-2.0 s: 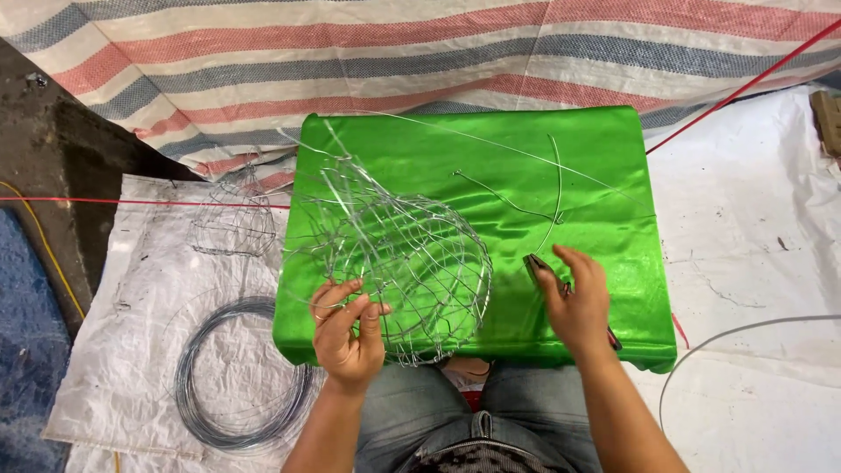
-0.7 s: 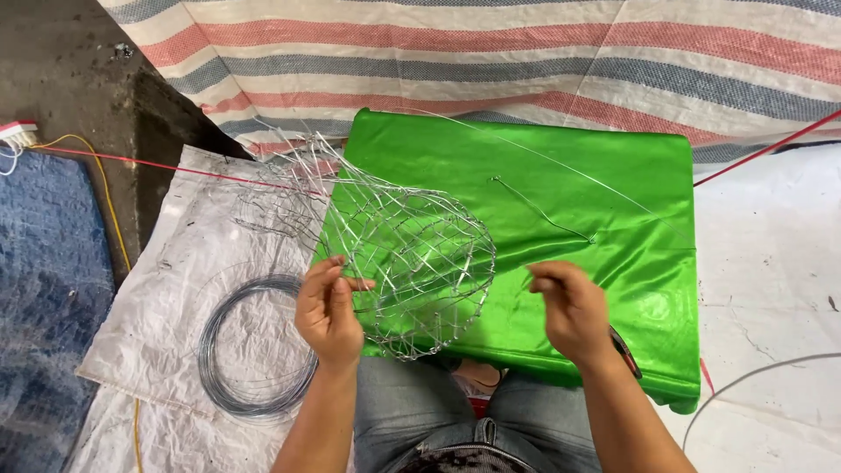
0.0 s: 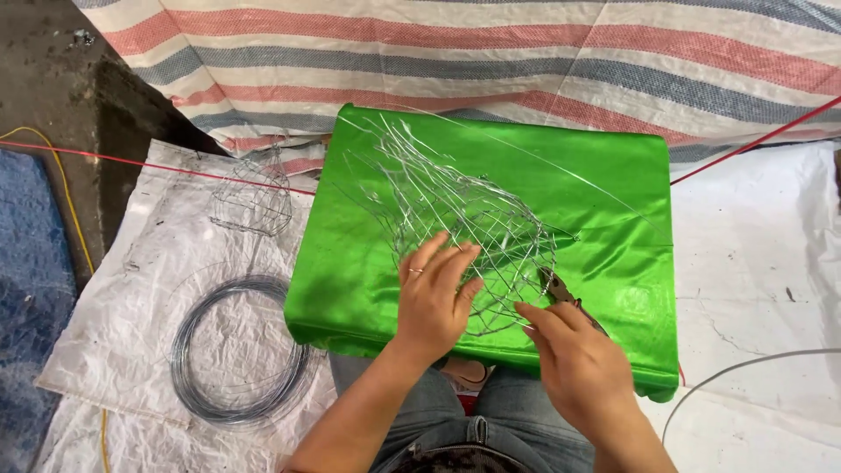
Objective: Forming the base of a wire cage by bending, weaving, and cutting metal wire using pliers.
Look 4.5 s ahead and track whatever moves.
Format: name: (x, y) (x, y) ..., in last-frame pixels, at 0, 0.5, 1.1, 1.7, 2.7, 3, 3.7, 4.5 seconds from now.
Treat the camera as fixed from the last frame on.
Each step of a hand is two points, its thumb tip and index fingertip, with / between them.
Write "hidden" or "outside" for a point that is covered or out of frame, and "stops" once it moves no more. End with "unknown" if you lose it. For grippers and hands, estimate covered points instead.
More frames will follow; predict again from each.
large woven wire cage: (467, 236) (488, 241) (502, 232) (491, 234) (459, 217) (463, 219) (463, 221) (490, 228)
short curved wire piece: (521, 289) (522, 305) (558, 264) (567, 270) hidden hidden hidden (518, 269)
left hand: (483, 279)/(475, 248) (473, 315)/(485, 303) (469, 312)/(454, 300) (450, 300)/(444, 259) (455, 296)/(412, 260) (472, 306)/(419, 270) (480, 305)/(417, 273) (480, 304)/(437, 262)
right hand: (532, 335)/(520, 308) (526, 312)/(523, 303) (546, 269)/(535, 274) (581, 284)/(566, 267) (520, 290)/(516, 268) (505, 267)/(513, 240) (525, 242)/(529, 232) (520, 244)/(530, 223)

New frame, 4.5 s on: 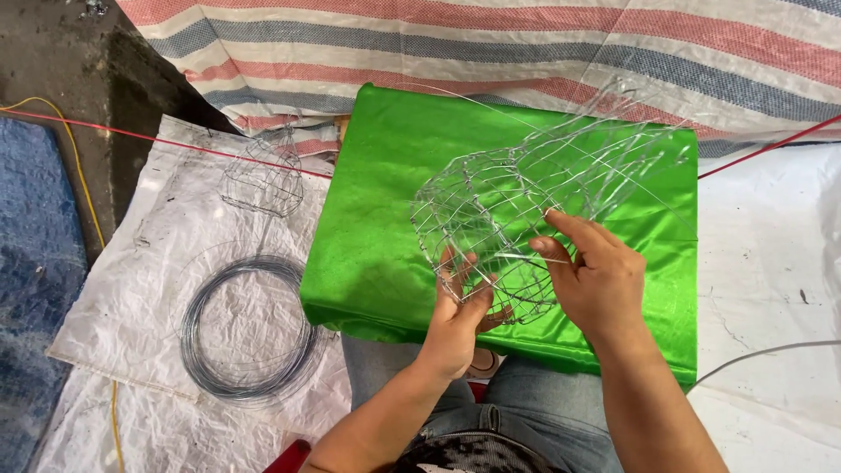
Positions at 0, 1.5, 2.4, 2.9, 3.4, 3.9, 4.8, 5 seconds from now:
large woven wire cage: (506, 217) (494, 191) (488, 201) (488, 205) (485, 203) (493, 199) (474, 196) (478, 196)
short curved wire piece: (532, 259) (517, 263) (497, 328) (501, 341) (501, 350) (507, 344) (514, 325) (511, 293)
left hand: (491, 293)/(449, 250) (490, 316)/(453, 244) (471, 293)/(456, 260) (458, 294)/(456, 260) (458, 291)/(457, 261) (462, 296)/(459, 260) (473, 306)/(447, 263) (474, 307)/(455, 269)
right hand: (537, 234)/(548, 213) (474, 327)/(574, 256) (484, 314)/(564, 253) (485, 316)/(557, 257) (490, 315)/(556, 260) (490, 316)/(580, 244) (490, 326)/(574, 229) (513, 279)/(576, 219)

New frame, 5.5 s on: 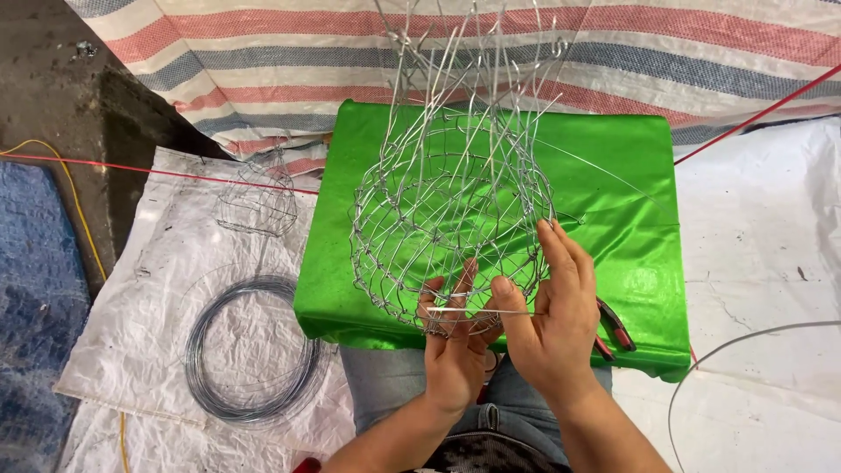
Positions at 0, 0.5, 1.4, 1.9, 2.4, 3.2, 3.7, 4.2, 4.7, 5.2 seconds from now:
large woven wire cage: (453, 208) (454, 209) (449, 216) (439, 211) (433, 207) (436, 208) (454, 215) (461, 211) (442, 202) (435, 200)
short curved wire piece: (497, 311) (498, 319) (510, 241) hidden hidden hidden hidden (619, 160) (611, 250) (588, 251)
left hand: (464, 318)/(440, 280) (464, 318)/(442, 278) (470, 316)/(435, 279) (466, 307)/(431, 271) (451, 311)/(428, 271) (465, 310)/(431, 271) (472, 297)/(450, 274) (500, 303)/(462, 273) (488, 291)/(438, 269) (470, 290)/(412, 254)
right hand: (504, 281)/(545, 228) (505, 281)/(546, 231) (500, 273)/(532, 225) (491, 259)/(511, 224) (483, 297)/(515, 261) (505, 275)/(513, 254) (499, 242)/(505, 234) (629, 206)/(610, 200) (557, 232)/(547, 225) (529, 246)/(528, 229)

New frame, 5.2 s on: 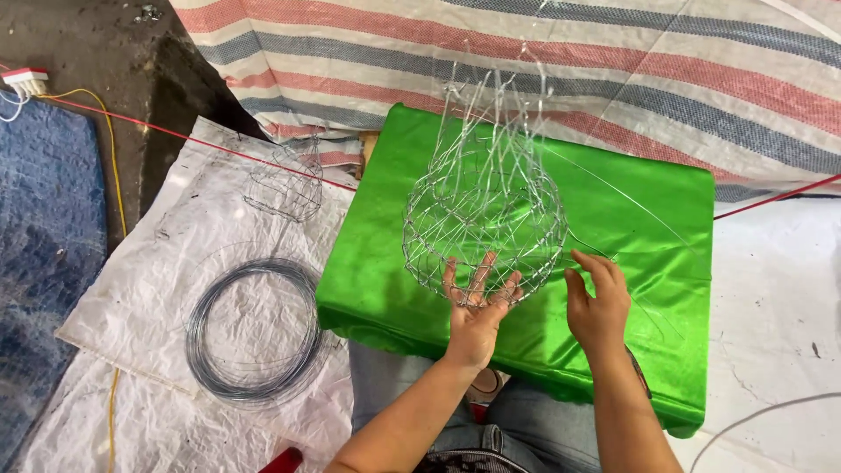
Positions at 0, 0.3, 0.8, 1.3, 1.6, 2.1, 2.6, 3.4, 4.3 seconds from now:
large woven wire cage: (485, 210) (491, 226) (495, 229) (496, 217) (491, 220) stops
left hand: (506, 304)/(453, 259) (507, 304)/(462, 270) (514, 337)/(514, 331) (501, 266)/(511, 240) (483, 272)/(502, 249) (477, 276)/(490, 250) (476, 277)/(483, 261) (484, 278)/(485, 265) (495, 243)/(490, 256)
right hand: (570, 271)/(573, 253) (502, 304)/(527, 273) (511, 283)/(517, 274) (504, 281)/(505, 275) (493, 286)/(522, 260) (491, 286)/(514, 263) (486, 289)/(503, 270) (505, 281)/(506, 276) (504, 276)/(501, 270)

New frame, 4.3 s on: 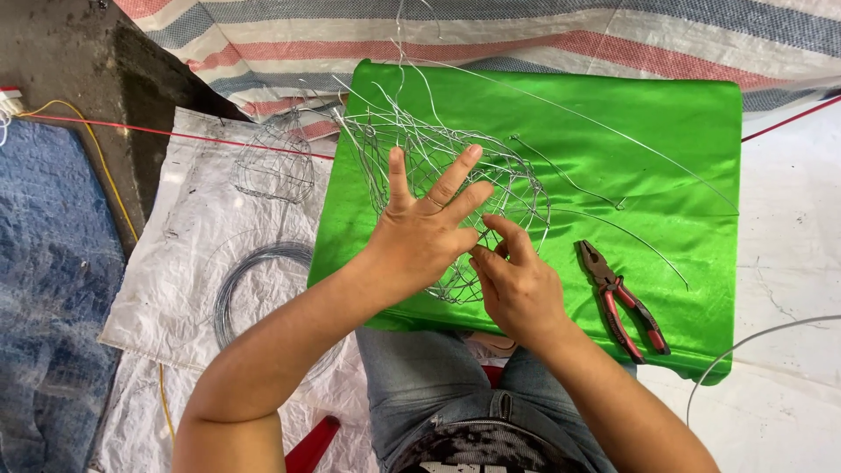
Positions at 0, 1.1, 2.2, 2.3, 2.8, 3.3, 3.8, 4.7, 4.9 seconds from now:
left hand: (463, 222)/(458, 237) (478, 247)/(478, 219) (459, 227)/(458, 202) (459, 226)/(459, 201) (459, 232)/(460, 206) (462, 242)/(461, 218) (464, 249)/(457, 223) (465, 245)/(426, 253) (465, 249)/(428, 255)
right hand: (479, 256)/(474, 250) (480, 249)/(495, 228) (520, 261)/(526, 253) (509, 261)/(517, 248) (512, 254)/(518, 237) (515, 254)/(523, 245) (529, 252)/(525, 245) (492, 265)/(504, 258) (493, 260)/(519, 233)

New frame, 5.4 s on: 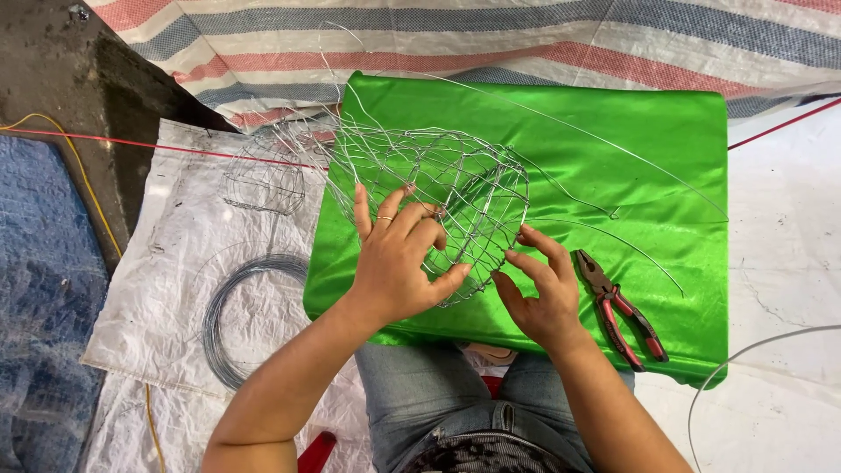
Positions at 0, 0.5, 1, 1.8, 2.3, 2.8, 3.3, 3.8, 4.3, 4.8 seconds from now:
red and black pliers: (614, 301) (614, 301) (614, 301) (614, 301) (614, 301) (614, 301) (609, 296) (616, 303) (555, 342) (548, 323)
left hand: (467, 265)/(436, 249) (479, 275)/(448, 215) (447, 233)/(447, 221) (463, 238)/(449, 238) (471, 253)/(446, 243) (469, 255)/(447, 244) (473, 254)/(444, 245) (471, 257)/(443, 242) (479, 259)/(456, 245) (496, 255)/(469, 246)
right hand: (497, 266)/(506, 251) (455, 287)/(484, 253) (483, 269)/(484, 257) (490, 261)/(495, 264) (490, 262)/(494, 266) (490, 271)/(496, 265) (606, 295)/(632, 279) (593, 309)/(619, 295) (544, 364)/(528, 332) (548, 352)/(541, 328)

